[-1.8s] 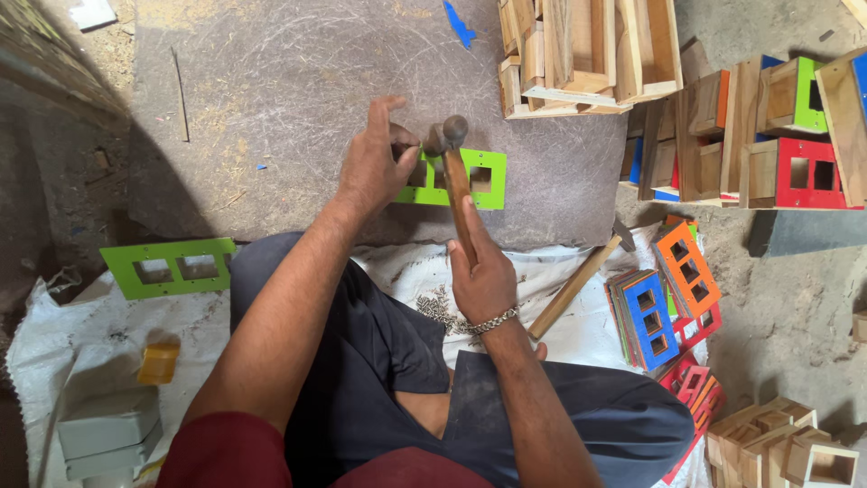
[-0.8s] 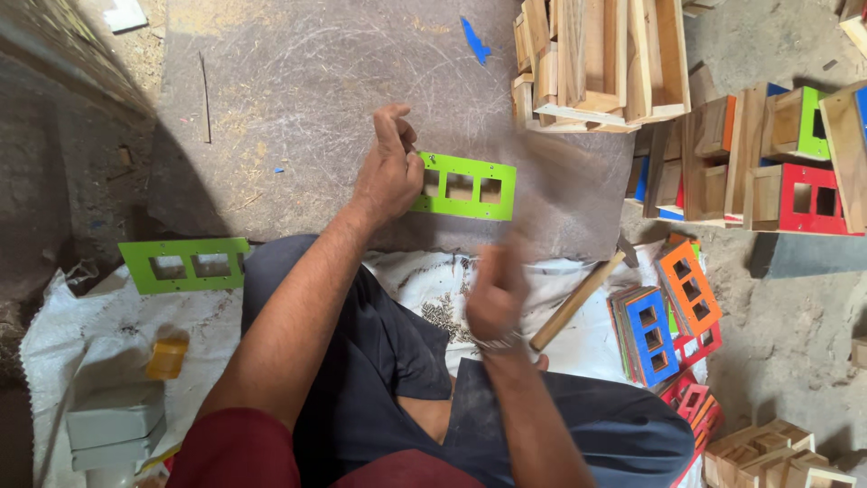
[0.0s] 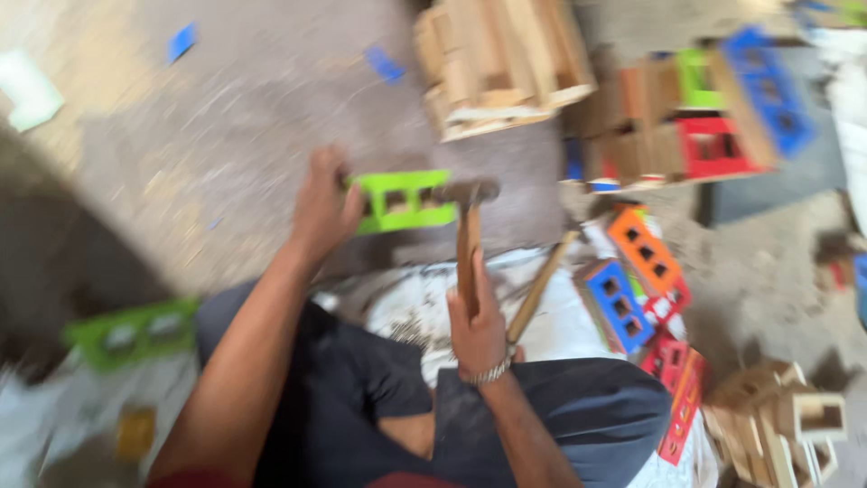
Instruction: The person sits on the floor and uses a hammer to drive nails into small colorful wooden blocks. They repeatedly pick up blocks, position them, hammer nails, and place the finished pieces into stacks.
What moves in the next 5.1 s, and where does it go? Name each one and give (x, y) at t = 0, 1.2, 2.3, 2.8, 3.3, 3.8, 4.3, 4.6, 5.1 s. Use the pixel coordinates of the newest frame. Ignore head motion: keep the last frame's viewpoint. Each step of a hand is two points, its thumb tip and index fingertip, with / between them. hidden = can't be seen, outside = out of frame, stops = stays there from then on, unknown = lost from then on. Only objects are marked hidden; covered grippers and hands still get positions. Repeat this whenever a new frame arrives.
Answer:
ball-peen hammer with wooden handle: (469, 244) (508, 276) (502, 234) (477, 245) (491, 255) (483, 259) (477, 269) (483, 272) (484, 275)
wooden box with green three-hole faceplate: (393, 202) (411, 198) (435, 206) (441, 224) (427, 216) (388, 196) stops
left hand: (363, 188)/(348, 146) (417, 222)/(421, 170) (427, 229)/(403, 195) (436, 244)/(413, 206) (426, 230)/(418, 173) (428, 316)/(426, 307) (431, 321)/(429, 316) (434, 318)/(433, 311) (423, 278)/(425, 275)
right hand: (454, 293)/(483, 253) (487, 300)/(520, 273) (487, 295)/(509, 257) (473, 299)/(490, 262) (476, 290)/(502, 260) (462, 291)/(493, 259) (458, 298)/(489, 261) (464, 298)/(493, 263) (471, 292)/(491, 264)

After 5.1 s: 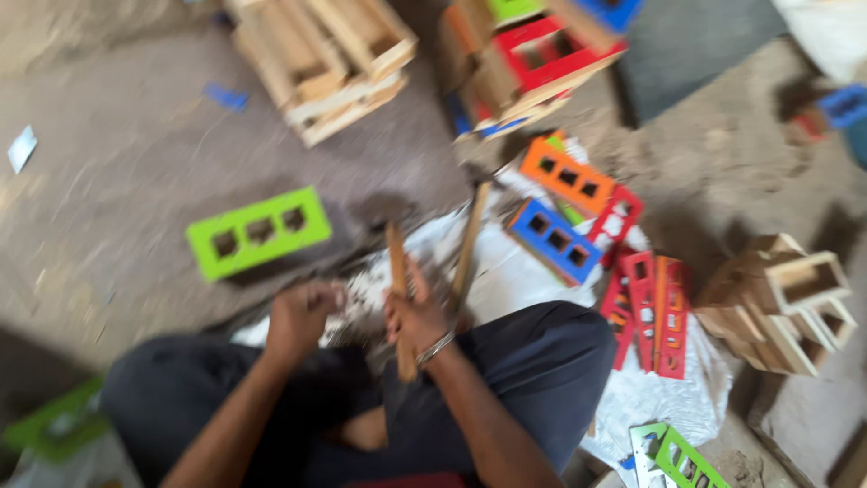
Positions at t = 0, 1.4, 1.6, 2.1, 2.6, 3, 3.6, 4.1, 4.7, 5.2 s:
ball-peen hammer with wooden handle: (398, 271) (352, 253) (334, 247) (319, 231) (316, 231) (310, 233) (318, 224) (321, 225) (320, 229) (332, 238)
wooden box with green three-hole faceplate: (260, 232) (252, 243) (250, 246) stops
left hand: (335, 299)/(339, 295) (278, 219)/(278, 208) (276, 218)/(270, 203) (277, 218)/(244, 196) (276, 218)/(241, 197) (276, 219)/(241, 194) (275, 219)/(238, 193) (275, 220)/(236, 192) (260, 221)/(231, 195) (260, 223)/(232, 197)
right hand: (386, 294)/(406, 257) (354, 303)/(363, 256) (344, 294)/(345, 245) (334, 280)/(329, 233) (334, 280)/(326, 232) (332, 279)/(322, 231) (332, 275)/(328, 227) (333, 274)/(330, 223) (330, 276)/(332, 230) (338, 283)/(341, 235)

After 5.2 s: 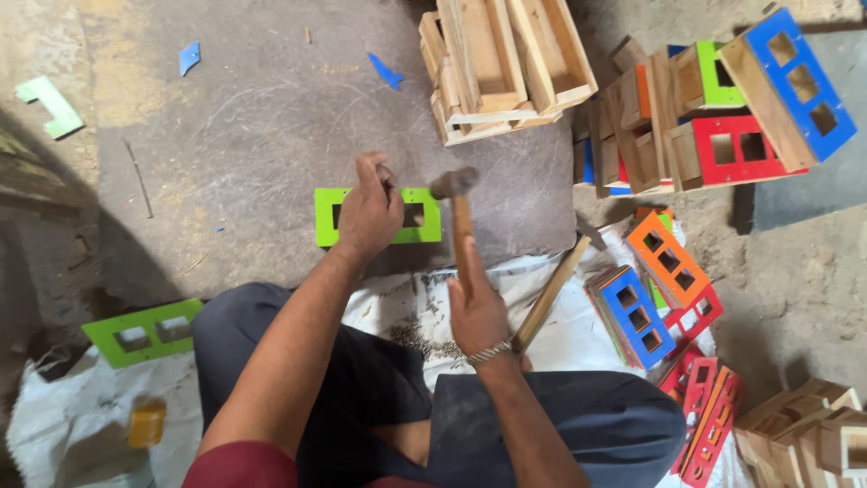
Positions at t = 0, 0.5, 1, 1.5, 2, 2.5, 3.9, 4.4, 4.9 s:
ball-peen hammer with wooden handle: (462, 233) (493, 292) (495, 297) (495, 298) (496, 300) (496, 296) (386, 219) (557, 217) (415, 201)
left hand: (391, 188)/(379, 153) (440, 276)/(438, 245) (429, 352)/(433, 337) (447, 340)/(442, 334) (340, 208)/(344, 198) (349, 194)/(354, 185) (342, 188)/(310, 157) (328, 196)/(305, 162) (324, 194)/(305, 164)
right hand: (451, 278)/(473, 233) (479, 310)/(502, 278) (481, 311)/(505, 278) (481, 308)/(507, 277) (482, 313)/(507, 278) (478, 313)/(509, 276) (397, 274)/(400, 225) (448, 267)/(505, 244) (395, 264)/(414, 228)

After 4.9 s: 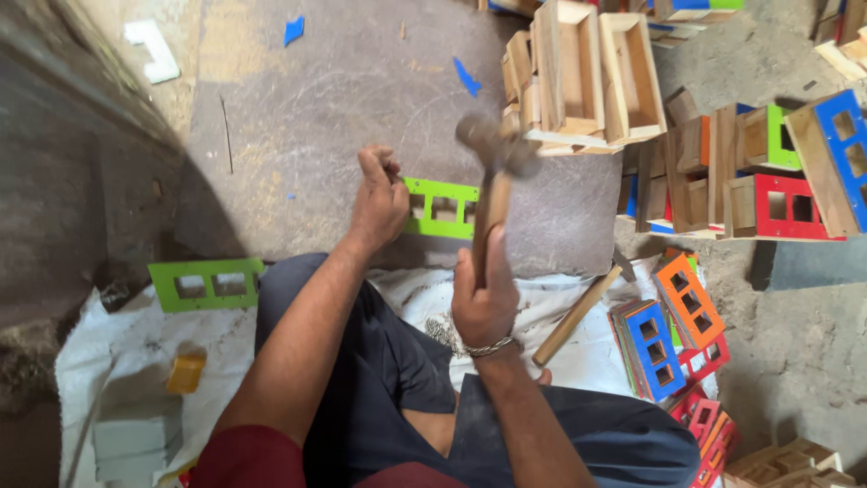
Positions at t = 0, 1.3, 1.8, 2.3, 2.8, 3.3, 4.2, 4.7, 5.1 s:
ball-peen hammer with wooden handle: (493, 203) (584, 324) (536, 322) (547, 324) (550, 332) (544, 330) (529, 327) (609, 290) (527, 300)
wooden box with green three-hole faceplate: (442, 209) (704, 253) (757, 214) (811, 174) stops
open plain wooden box frame: (570, 70) (570, 70) (570, 70) (577, 62) (585, 54) (457, 173) (425, 199) stops
left hand: (392, 185)/(384, 153) (655, 272)/(684, 243) unknown
right hand: (459, 259)/(490, 228) (591, 294)/(602, 272) (531, 346)/(542, 329) (529, 342)/(543, 326) (537, 336)/(560, 321) (533, 333)/(553, 317) (500, 332)/(511, 323) (549, 301)/(582, 290) (503, 324)/(520, 317)

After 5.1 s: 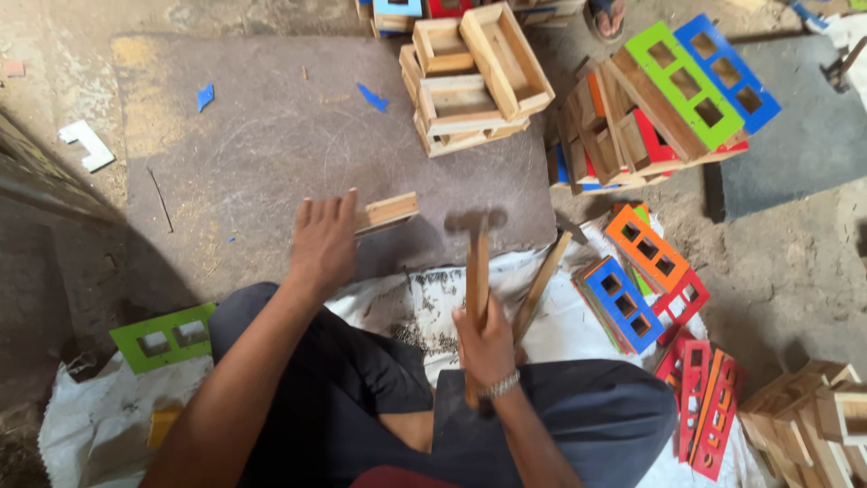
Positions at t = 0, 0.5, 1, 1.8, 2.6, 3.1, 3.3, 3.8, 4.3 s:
ball-peen hammer with wooden handle: (477, 278) (469, 277) (439, 272) (517, 266) (509, 264) (505, 263) (509, 278) (493, 280) (493, 280)
open plain wooden box frame: (368, 217) (391, 226) (411, 210) (413, 230) (413, 230) (413, 230) (413, 230) (384, 224) (383, 235)
blue three-hole faceplate: (623, 301) (623, 301) (623, 301) (623, 301) (558, 261) (437, 250) (383, 245) (392, 238) (388, 230)
left hand: (342, 232)/(344, 192) (374, 247)/(365, 221) (386, 236)/(373, 220) (618, 297)/(631, 286) (583, 258)/(570, 257) unknown
right hand: (460, 305)/(476, 295) (457, 325)/(475, 291) (442, 317)/(457, 297) (497, 281)/(497, 288) (524, 288)/(531, 291) (476, 293)/(504, 281) (479, 309)/(516, 289) (422, 260)/(458, 205) (410, 260)/(438, 210)

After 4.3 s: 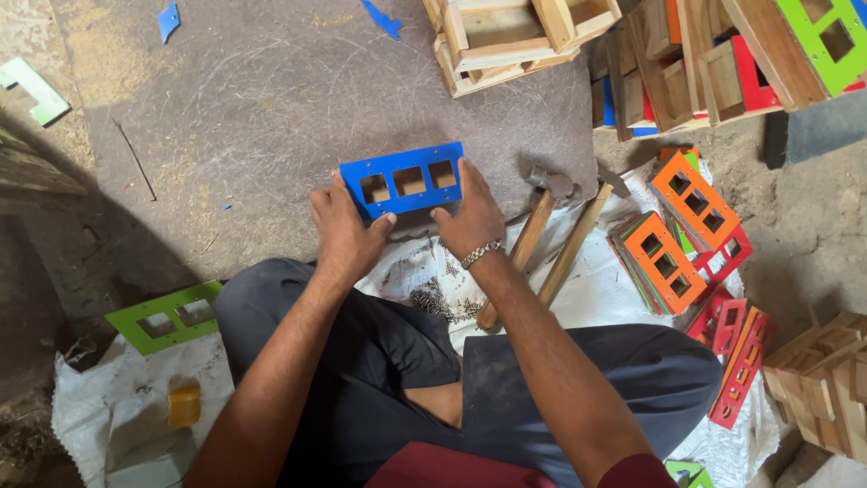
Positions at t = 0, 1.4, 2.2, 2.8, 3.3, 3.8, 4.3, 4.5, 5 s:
ball-peen hammer with wooden handle: (526, 241) (526, 241) (534, 237) (540, 270) (538, 266) (537, 268) (538, 260) (537, 255) (529, 250)
left hand: (389, 223)/(330, 171) (363, 210)/(345, 194) (446, 295)/(443, 281) (462, 314)/(459, 310) (469, 286)/(461, 290) (440, 204)/(441, 200) (435, 142)/(439, 133) (434, 146)/(438, 137) (435, 152)/(439, 143)
right hand: (435, 215)/(467, 159) (436, 212)/(469, 138) (496, 258)/(538, 240) (511, 284)/(513, 271) (508, 283)/(511, 270) (505, 281)/(509, 269) (508, 278)/(511, 266) (520, 271)/(513, 260) (510, 277)/(534, 243)

